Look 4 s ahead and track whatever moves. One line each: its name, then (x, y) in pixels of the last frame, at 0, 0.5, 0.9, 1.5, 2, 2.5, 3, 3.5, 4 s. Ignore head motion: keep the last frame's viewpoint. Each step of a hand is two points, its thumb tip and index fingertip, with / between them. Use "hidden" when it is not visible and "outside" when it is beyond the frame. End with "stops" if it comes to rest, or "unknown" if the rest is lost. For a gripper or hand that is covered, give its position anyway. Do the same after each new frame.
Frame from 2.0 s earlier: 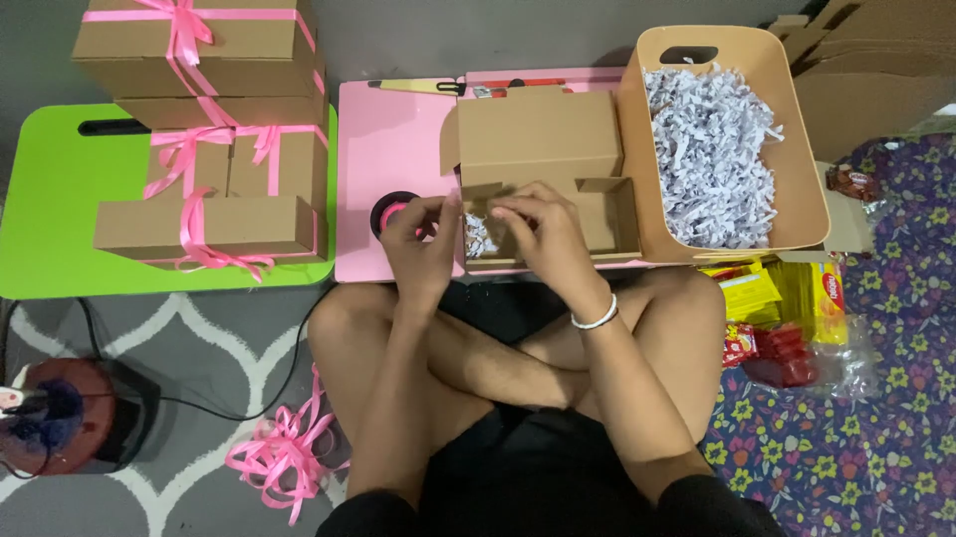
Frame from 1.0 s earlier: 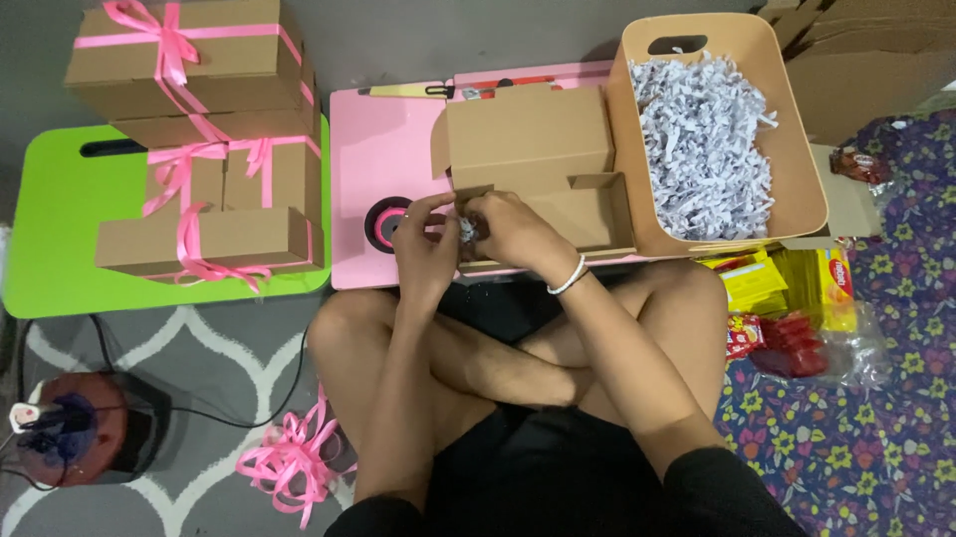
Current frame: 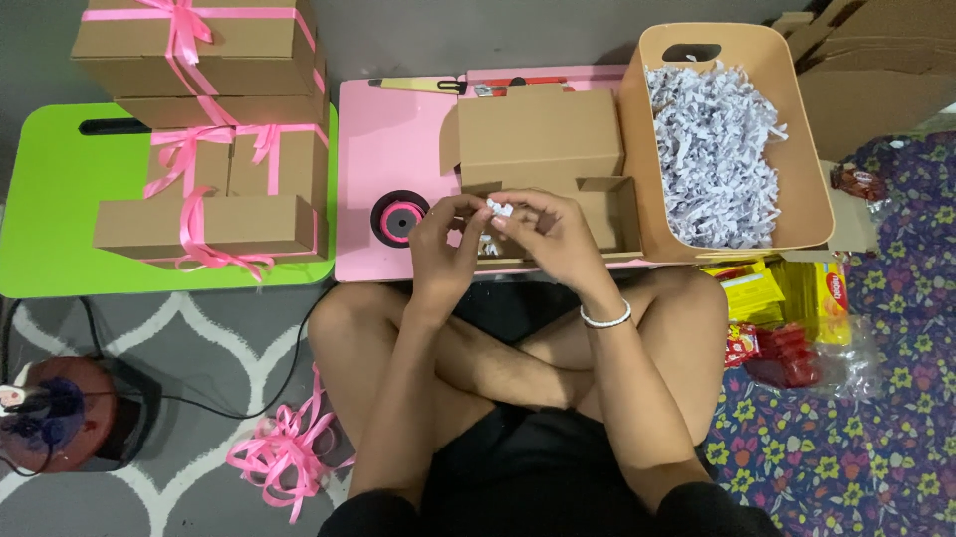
white shredded paper strip: (499, 209) (503, 207) (502, 203) (518, 223) (504, 218) (505, 208) stops
white shredded paper strip: hidden hidden hidden hidden hidden hidden (732, 111) (715, 140) hidden
left hand: (488, 211)/(489, 204) (484, 207)/(484, 199) (483, 208)/(479, 193) (514, 222)/(515, 214) (499, 220)/(493, 191) (479, 218)/(484, 199) (475, 210)/(479, 203) (502, 225)/(503, 212) (522, 245)/(510, 189)
right hand: (500, 227)/(494, 201) (528, 203)/(525, 192) (531, 192)/(521, 176) (522, 226)/(512, 220) (523, 226)/(507, 215) (673, 174)/(655, 162) (721, 130)/(732, 94) (706, 140)/(709, 126) (568, 274)/(514, 221)

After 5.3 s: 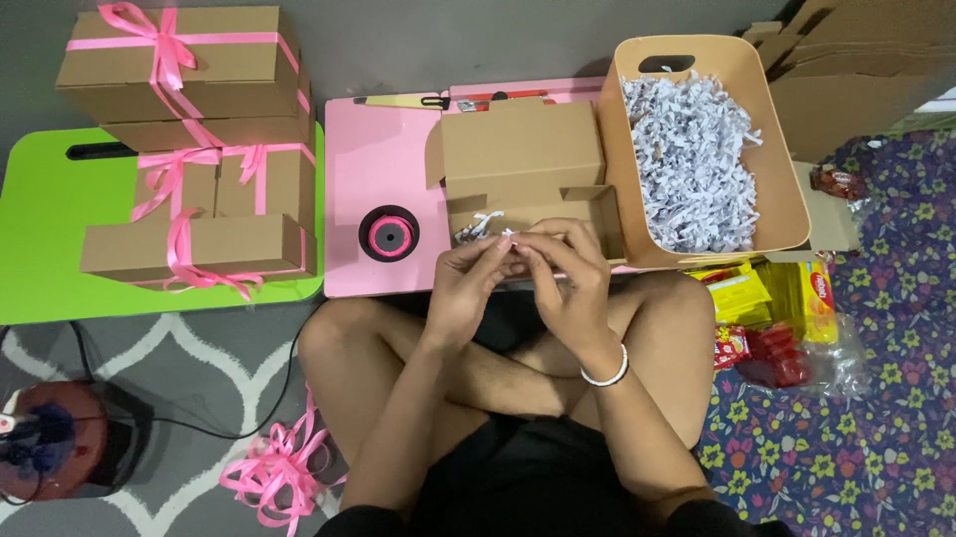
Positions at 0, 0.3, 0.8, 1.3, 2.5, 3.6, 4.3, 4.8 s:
white shredded paper strip: (509, 236) (505, 250) (483, 217) hidden hidden hidden hidden hidden
white shredded paper strip: hidden hidden hidden hidden (754, 110) (533, 247) (521, 256) (512, 262)
left hand: (505, 246)/(515, 233) (500, 250)/(486, 210) (454, 220)/(445, 208) (449, 225)/(446, 211) (454, 218)/(452, 205) (484, 244)/(520, 189) (558, 279)/(558, 238) (514, 245)/(507, 244)
right hand: (522, 245)/(510, 239) (507, 252)/(490, 233) (501, 219)/(488, 206) (490, 228)/(469, 222) (760, 135)/(765, 104) (544, 242)/(542, 215) (565, 216)/(574, 162) (505, 264)/(497, 223)

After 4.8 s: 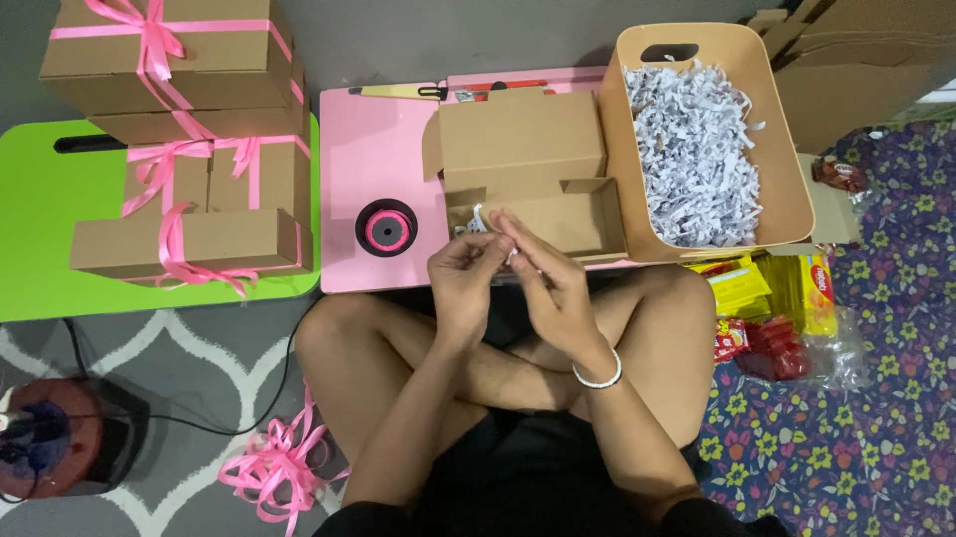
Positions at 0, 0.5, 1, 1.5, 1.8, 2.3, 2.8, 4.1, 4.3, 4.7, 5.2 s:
white shredded paper strip: (512, 255) (513, 252) (526, 245) (492, 214) (475, 212) hidden hidden hidden hidden hidden hidden
white shredded paper strip: hidden hidden hidden hidden hidden hidden (726, 156) (511, 260) (515, 267) (513, 257) (471, 226)
left hand: (514, 237)/(506, 237) (520, 242)/(514, 246) (530, 252)/(526, 240) (430, 204)/(431, 215) (448, 217)/(445, 203) (452, 219)/(448, 201) (441, 211)/(436, 189) (513, 248)/(511, 232) (512, 253)/(512, 237) (506, 250)/(502, 243) (466, 222)/(468, 217)
right hand: (505, 257)/(497, 215) (507, 259)/(499, 228) (527, 244)/(509, 223) (496, 224)/(497, 217) (488, 212)/(470, 205) (586, 177)/(583, 159) (734, 176)/(724, 160) (519, 255)/(516, 243) (522, 256)/(518, 250) (522, 250)/(517, 240) (498, 208)/(486, 205)

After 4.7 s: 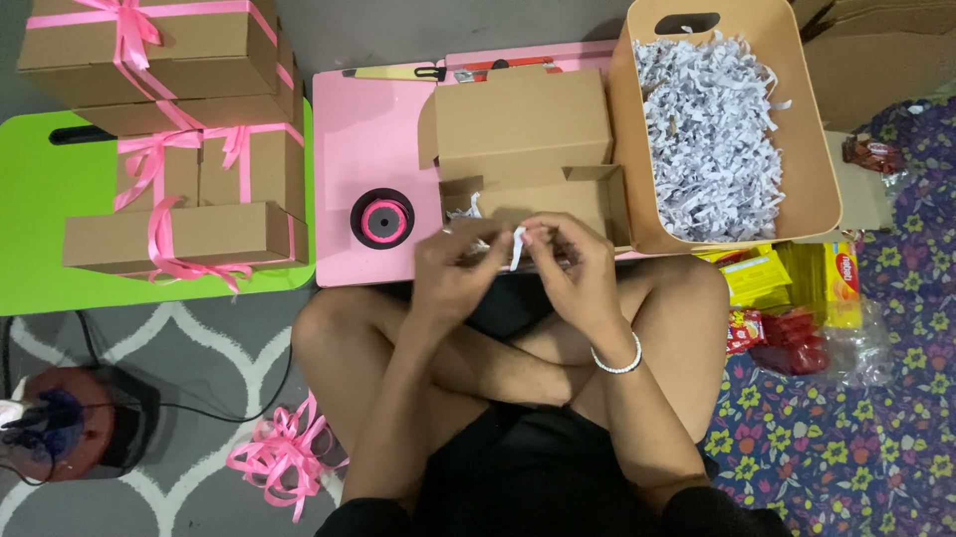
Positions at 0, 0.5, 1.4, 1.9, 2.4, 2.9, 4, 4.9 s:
white shredded paper strip: (517, 246) (473, 213) (471, 200) hidden hidden hidden hidden hidden
white shredded paper strip: hidden hidden hidden hidden hidden (746, 75) hidden (521, 240)
left hand: (509, 238)/(505, 231) (467, 209)/(469, 205) (437, 195)/(438, 185) (446, 204)/(444, 181) (449, 208)/(450, 180) (443, 196)/(426, 172) (541, 342)/(522, 213) (519, 245)/(520, 231)
right hand: (527, 238)/(521, 228) (501, 195)/(489, 191) (474, 199)/(470, 193) (484, 208)/(462, 202) (765, 120)/(758, 91) (768, 86)/(765, 64) (595, 256)/(531, 161) (514, 255)/(522, 231)

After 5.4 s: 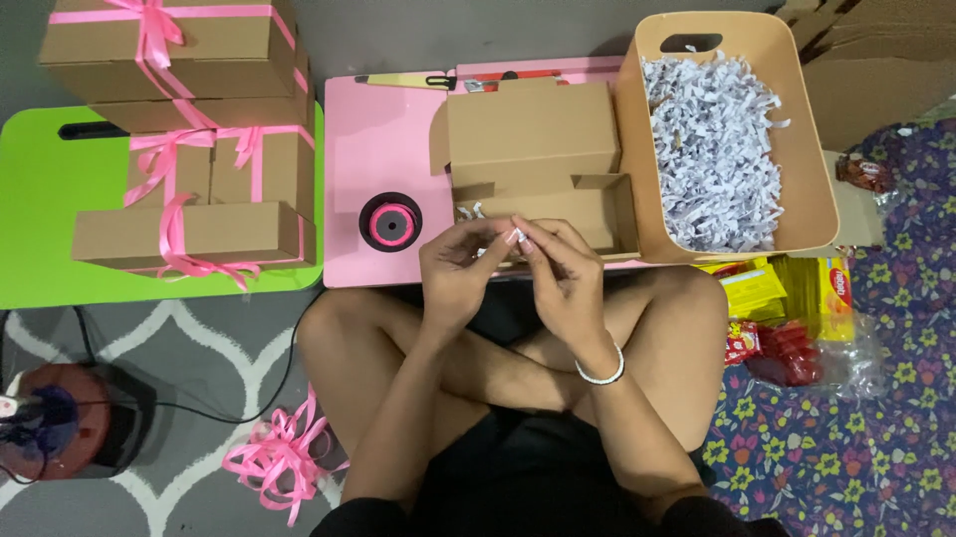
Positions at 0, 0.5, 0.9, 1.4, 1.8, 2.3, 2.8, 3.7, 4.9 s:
white shredded paper strip: (517, 236) (524, 226) (508, 194) (474, 205) hidden hidden hidden hidden hidden
long white paper strip: hidden hidden hidden hidden hidden hidden hidden (747, 83) (821, 51)
left hand: (516, 241)/(509, 224) (516, 234)/(521, 228) (491, 230)/(499, 210) (452, 207)/(457, 192) (455, 209)/(459, 191) (464, 210)/(453, 187) (457, 203)/(457, 193) (462, 207)/(462, 193) (473, 211)/(471, 199)
right hand: (525, 242)/(512, 222) (524, 235)/(520, 225) (518, 194)/(507, 186) (493, 204)/(479, 195) (507, 216)/(495, 188) (737, 156)/(736, 136) (791, 125)/(789, 119) (766, 74)/(754, 64) outside

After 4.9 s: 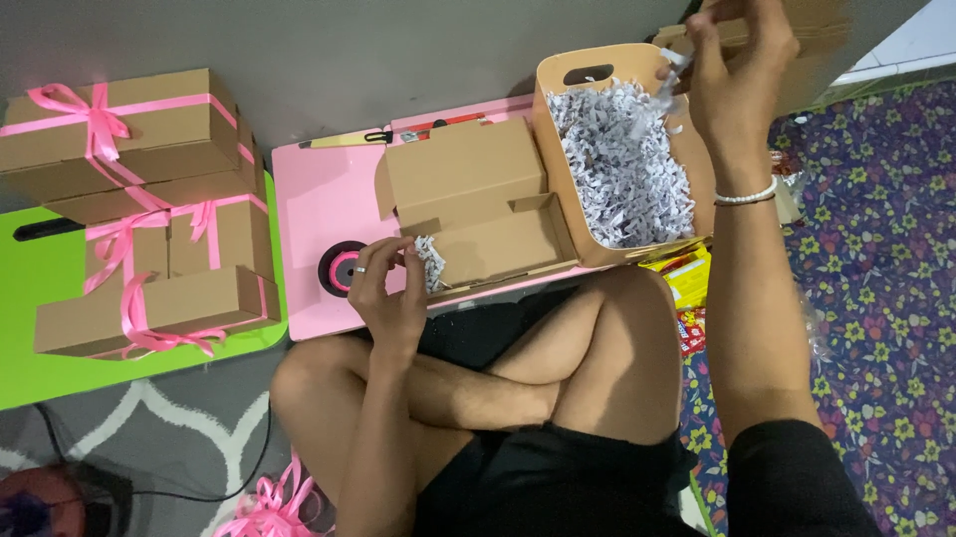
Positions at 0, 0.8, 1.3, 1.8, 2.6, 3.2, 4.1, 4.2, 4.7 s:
long white paper strip: (672, 66) (445, 210) (463, 229) (464, 227) (465, 223) (447, 264) (422, 323) (429, 297) (419, 241)
small tangle of white paper shreds: (651, 110) (408, 238) (363, 249) (371, 253) (371, 253) (371, 253) (371, 253) (371, 253) (386, 244)
left hand: (412, 249)/(408, 238) (424, 235)/(412, 216) (374, 242)/(367, 234) (400, 279)/(407, 199) (464, 314)/(492, 246) (452, 360)/(437, 231) (368, 250)/(327, 233) (298, 245)/(302, 233) (391, 259)/(384, 247)
right hand: (697, 14)/outside (474, 187)/(490, 148) (502, 207)/(492, 206) (477, 324)/(423, 267) (503, 225)/(487, 200) (487, 307)/(449, 228) (429, 325)/(414, 301) (438, 291)/(425, 278) (440, 242)/(418, 237)

